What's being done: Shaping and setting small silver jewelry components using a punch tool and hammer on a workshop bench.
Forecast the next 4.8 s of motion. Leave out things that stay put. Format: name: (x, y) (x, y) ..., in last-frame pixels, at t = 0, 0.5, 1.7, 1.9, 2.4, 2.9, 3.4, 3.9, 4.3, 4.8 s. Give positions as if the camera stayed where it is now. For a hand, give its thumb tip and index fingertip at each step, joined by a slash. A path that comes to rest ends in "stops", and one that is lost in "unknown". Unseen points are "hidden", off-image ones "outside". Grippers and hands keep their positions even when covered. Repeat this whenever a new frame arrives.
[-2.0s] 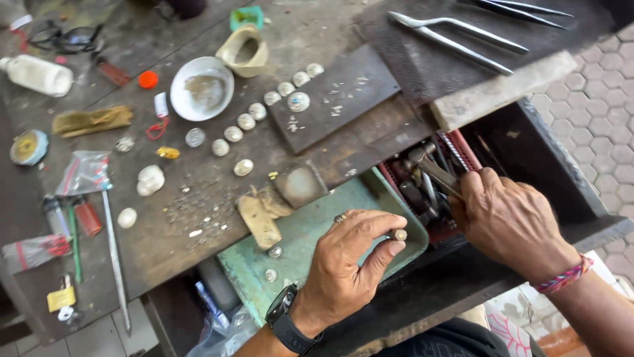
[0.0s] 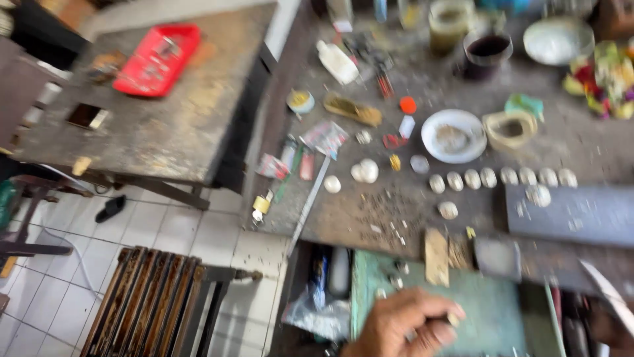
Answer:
brown wooden stick: (448, 319) (448, 326) (458, 332) (458, 332) (459, 331) (445, 320) (470, 334) (477, 318) (487, 269) (466, 273)
steel metal snips: (612, 297) (504, 345) (510, 353) (508, 353) (510, 355) outside outside outside outside outside
left hand: (453, 329)/(460, 315) (455, 337)/(457, 312) (466, 341)/(465, 322) (466, 342)/(465, 325) (468, 341)/(469, 321) (455, 330)/(459, 311) (487, 345)/(488, 329) (480, 330)/(491, 311) (491, 284)/(498, 265) (475, 279)/(467, 257)
right hand: (586, 342)/outside outside outside outside outside outside outside outside outside (468, 305)/(486, 284)

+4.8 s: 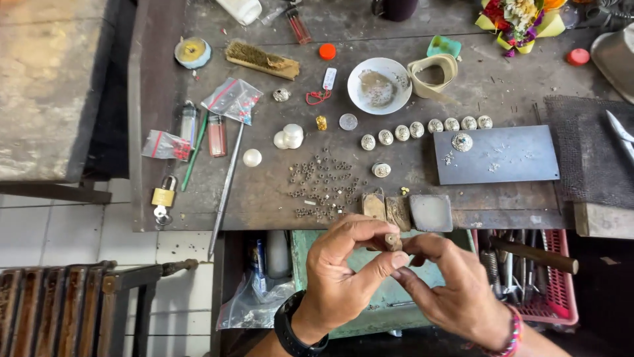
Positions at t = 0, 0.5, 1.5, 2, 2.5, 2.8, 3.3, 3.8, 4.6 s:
brown wooden stick: (393, 244) (399, 259) (404, 251) (544, 212) (567, 202) (539, 206) (541, 210) (541, 222) (531, 224)
left hand: (404, 254)/(393, 232) (409, 263)/(400, 241) (397, 251)/(379, 230) (403, 246)/(400, 232) (439, 242)/(418, 192) (440, 234)/(419, 191) (442, 226)/(421, 179) (426, 209)/(410, 174) (425, 146)/(423, 135)
right hand: (398, 271)/(413, 248) (401, 274)/(401, 247) (415, 273)/(421, 252) (582, 221)/(575, 214) (591, 210)/(601, 201) (559, 216)/(575, 207) (559, 216)/(577, 210) (554, 233)/(560, 214) (550, 233)/(556, 214)

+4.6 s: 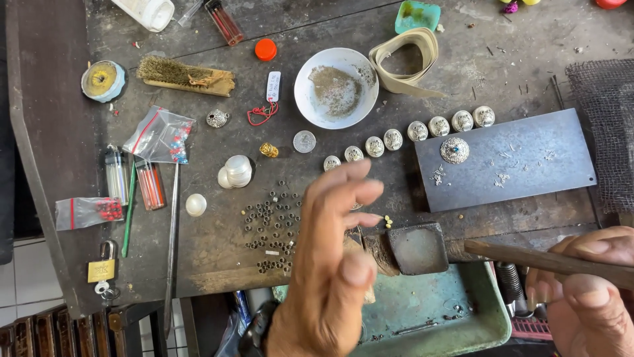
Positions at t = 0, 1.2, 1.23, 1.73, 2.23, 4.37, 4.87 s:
brown wooden stick: (555, 262) (547, 257) (548, 257) (558, 258) (574, 262) hidden (481, 303)
left hand: (355, 261)/(376, 189) (390, 219)/(406, 172) (389, 218)/(405, 172) (412, 214)/(428, 173) (363, 284)/(374, 214) outside/(380, 295) (419, 324)/(392, 276)
right hand: (584, 279)/(590, 245) (578, 274)/(584, 239) (576, 273)/(584, 239) (574, 272)/(576, 242) (593, 278)/(614, 256) unknown

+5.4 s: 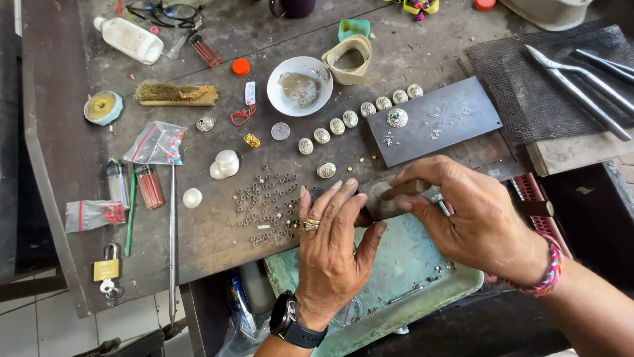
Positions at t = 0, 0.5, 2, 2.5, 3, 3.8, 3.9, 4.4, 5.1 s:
brown wooden stick: (406, 187) (385, 205) hidden (368, 14) (402, 195) (449, 179) (453, 178) (461, 176) (463, 169)
left hand: (382, 224)/(364, 198) (377, 224)/(361, 199) (358, 225)/(348, 203) (379, 225)/(362, 196) (383, 225)/(367, 198) (354, 207)/(346, 186) (349, 190)/(347, 165) (368, 162)/(387, 138) (374, 153)/(390, 145)
right hand: (400, 203)/(402, 179) (381, 211)/(382, 190) unknown

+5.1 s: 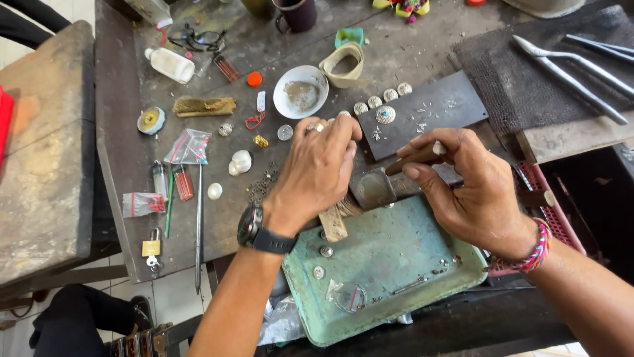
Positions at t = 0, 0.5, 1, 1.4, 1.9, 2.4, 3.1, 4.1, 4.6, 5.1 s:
brown wooden stick: (414, 159) (416, 156) (416, 161) (370, 169) (339, 179) (328, 183) hidden hidden hidden hidden
left hand: (345, 149)/(356, 141) (356, 184)/(374, 193) (353, 192)/(351, 189) (360, 209)/(332, 176) (340, 211)/(326, 179) (340, 208)/(324, 178) (342, 207)/(325, 179) (356, 206)/(334, 175) (340, 210)/(330, 181) (341, 211)/(326, 180)
right hand: (410, 166)/(418, 145) (412, 164)/(419, 145) (420, 162)/(421, 146) (384, 137)/(374, 166) (342, 171)/(337, 174) (333, 179)/(326, 184) (340, 164)/(330, 170) (330, 176)/(328, 182) (360, 153)/(351, 157) (354, 164)/(344, 161)

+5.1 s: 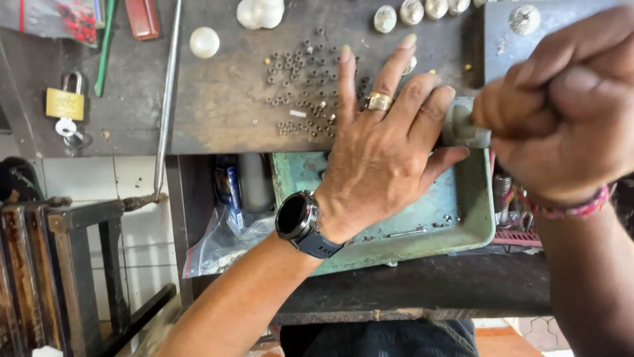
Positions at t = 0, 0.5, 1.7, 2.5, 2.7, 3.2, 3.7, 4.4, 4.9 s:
left hand: (475, 152)/(444, 94) (480, 148)/(453, 91) (483, 147)/(450, 92) (488, 149)/(458, 87) (486, 150)/(451, 94) (491, 149)/(455, 92) (486, 147)/(459, 87) (487, 147)/(455, 94) (486, 147)/(459, 88)
right hand: (565, 84)/(541, 73) (552, 98)/(547, 95) (573, 73)/(550, 78) (538, 98)/(524, 115) (549, 71)/(525, 75) (566, 62)/(539, 77) (547, 97)/(524, 104) (547, 63)/(537, 66) (552, 81)/(536, 88)

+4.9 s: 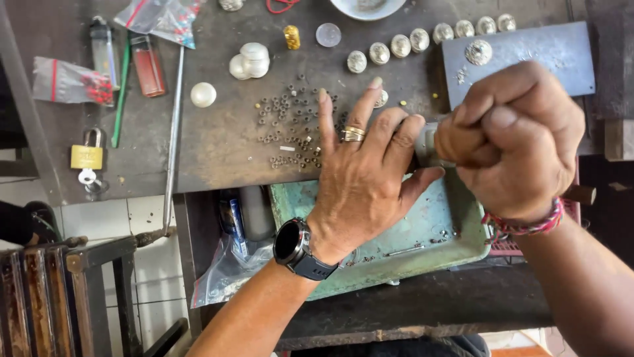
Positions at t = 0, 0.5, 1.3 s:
right hand: (487, 113)/(473, 120) (492, 106)/(471, 117) (496, 82)/(469, 88)

